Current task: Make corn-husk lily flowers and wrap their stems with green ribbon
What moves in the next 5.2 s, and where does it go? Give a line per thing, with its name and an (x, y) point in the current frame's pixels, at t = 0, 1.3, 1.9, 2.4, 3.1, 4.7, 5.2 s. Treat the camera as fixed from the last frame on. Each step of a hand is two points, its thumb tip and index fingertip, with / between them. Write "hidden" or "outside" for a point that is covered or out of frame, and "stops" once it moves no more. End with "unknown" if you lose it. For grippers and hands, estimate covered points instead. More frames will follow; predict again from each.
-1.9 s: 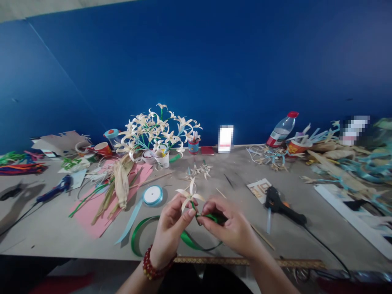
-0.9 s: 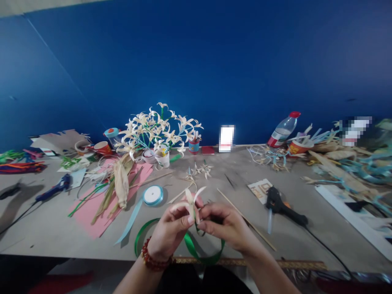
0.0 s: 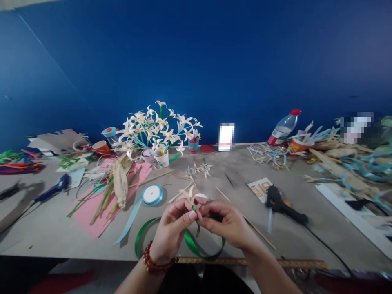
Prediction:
corn-husk lily flower: (192, 203) (194, 203) (196, 208) (191, 206) (193, 206) hidden (165, 243)
green ribbon strip: (190, 242) (193, 243) (195, 251) (192, 242) (194, 239) hidden (203, 257)
black-handled scissors: hidden hidden hidden hidden hidden (230, 219) (228, 232)
left hand: (197, 212)/(198, 217) (202, 214)/(201, 217) (200, 217)/(204, 222) (196, 217)/(195, 219) (198, 217)/(195, 222) unknown
right hand: (196, 220)/(198, 221) (202, 225)/(210, 221) (198, 228)/(209, 228) (200, 224)/(203, 225) (203, 224)/(205, 225) (240, 228)/(238, 224) (229, 243)/(227, 238)

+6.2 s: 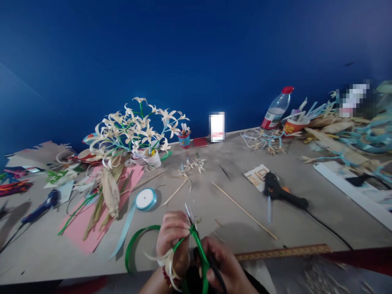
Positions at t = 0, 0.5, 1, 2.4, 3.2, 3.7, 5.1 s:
corn-husk lily flower: (170, 255) (163, 228) (169, 240) (177, 254) (184, 247) hidden (184, 241)
green ribbon strip: (204, 263) (202, 236) (214, 247) (208, 260) (216, 253) hidden (229, 272)
black-handled scissors: (200, 241) (217, 222) stops
black hot glue gun: (280, 191) (280, 191) (280, 191) (279, 192) (294, 182) (357, 176) (292, 231)
left hand: (187, 234)/(189, 236) (183, 221)/(183, 223) (189, 226)/(190, 229) (194, 251)/(197, 248) (204, 247)/(207, 242) unknown
right hand: (207, 275)/(204, 264) (220, 234)/(224, 235) (227, 229)/(228, 226) (293, 203)/(283, 188) (298, 188)/(292, 186) (341, 178)/(331, 176) (271, 236)/(264, 228)

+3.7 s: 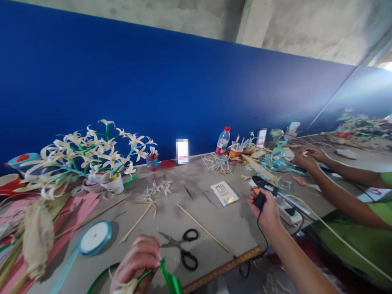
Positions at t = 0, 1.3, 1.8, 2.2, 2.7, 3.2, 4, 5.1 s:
corn-husk lily flower: hidden (139, 274) (149, 273) (152, 272) (153, 272) (152, 273) (149, 274) (138, 278)
green ribbon strip: hidden (182, 292) (192, 285) (194, 282) (195, 282) (195, 283) (195, 283) (189, 276)
black hot glue gun: (263, 188) (230, 236) (213, 255) (209, 254) (209, 254) (209, 254) (209, 255) (235, 217)
small white printed card: (224, 193) (224, 193) (224, 193) (224, 193) (224, 193) (224, 193) (224, 193) (228, 206)
right hand: (257, 189)/(253, 189) (219, 246)/(216, 241) (208, 264)/(208, 261) (205, 265)/(208, 261) (205, 265)/(211, 262) (207, 263)/(209, 261) (205, 262)/(211, 262) (241, 224)/(240, 215)

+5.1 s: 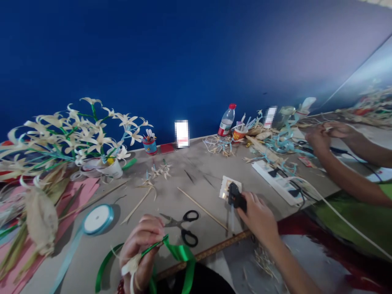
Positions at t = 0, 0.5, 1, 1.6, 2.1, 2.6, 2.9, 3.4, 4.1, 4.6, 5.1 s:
corn-husk lily flower: (135, 262) (129, 264) (131, 269) (139, 242) (138, 241) (136, 247) (130, 258) (131, 268) (133, 264) (134, 262) (132, 265)
green ribbon strip: (187, 258) (182, 269) (177, 285) (155, 286) (154, 288) (154, 290) outside outside outside outside outside
left hand: (158, 241)/(159, 243) (155, 243)/(156, 245) (155, 248)/(157, 251) (162, 249)/(161, 246) (160, 248)/(159, 246) (156, 245)/(160, 244) (150, 264)/(156, 261) (155, 269)/(158, 265) (155, 263)/(158, 260) (158, 258)/(161, 257) (159, 267)/(160, 262)
right hand: (241, 205)/(241, 196) (246, 214)/(243, 210) (172, 257)/(174, 258) (175, 239)/(173, 244) (173, 236)/(172, 241) (171, 234)/(174, 237) (166, 244)/(171, 244) (159, 255)/(171, 243) (157, 255)/(156, 238) (160, 263)/(156, 242) (162, 268)/(160, 259)

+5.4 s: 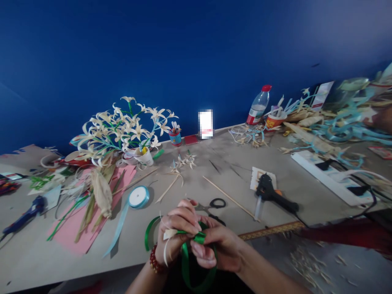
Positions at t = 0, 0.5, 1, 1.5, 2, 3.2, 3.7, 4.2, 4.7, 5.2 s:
corn-husk lily flower: (172, 233) (173, 233) (172, 230) (171, 230) (167, 231) (169, 222) (171, 221) (178, 212) stops
green ribbon strip: (187, 268) (187, 268) (186, 266) (185, 266) (181, 263) (181, 252) (181, 255) (184, 260) (184, 265) (184, 261)
left hand: (195, 237)/(195, 236) (194, 238)/(193, 235) (193, 237)/(195, 235) (192, 236)/(194, 235) (189, 235)/(189, 235) (186, 226)/(191, 225) (187, 222)/(191, 221) (191, 223)/(194, 217) (189, 220)/(192, 223) (190, 220)/(191, 222)
right hand: (197, 239)/(195, 233) (198, 238)/(196, 230) (198, 238)/(196, 229) (195, 236)/(194, 228) (191, 232)/(187, 227) (223, 206)/(223, 222) (199, 220)/(197, 223) (197, 219)/(199, 226) stops

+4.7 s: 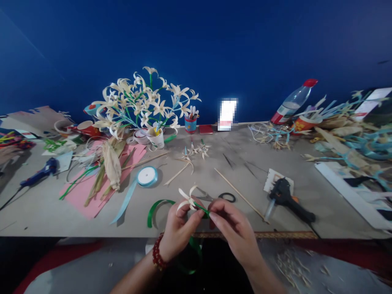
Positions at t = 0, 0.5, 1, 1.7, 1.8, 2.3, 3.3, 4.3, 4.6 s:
corn-husk lily flower: (192, 202) (191, 199) (192, 195) (192, 196) (191, 195) (186, 193) (182, 189) (189, 193) (189, 193)
green ribbon strip: (195, 251) (195, 247) (194, 245) (192, 246) (189, 248) (185, 251) (175, 248) (182, 245) (183, 245)
black-handled scissors: (216, 200) (216, 200) (216, 200) (216, 200) (216, 200) (217, 203) (228, 231) (222, 233) (222, 233)
left hand: (202, 209)/(204, 212) (204, 209)/(204, 211) (204, 205)/(203, 209) (202, 208)/(202, 210) (203, 210)/(201, 212) (199, 208)/(195, 210) (194, 200)/(190, 203) (201, 207)/(196, 209) (201, 208)/(196, 210)
right hand: (211, 212)/(211, 218) (211, 209)/(211, 216) (209, 208)/(209, 213) (206, 210)/(206, 214) (206, 210)/(206, 216) (228, 210)/(225, 200) (225, 245)/(233, 242) (212, 242)/(227, 241) (214, 238)/(227, 243)

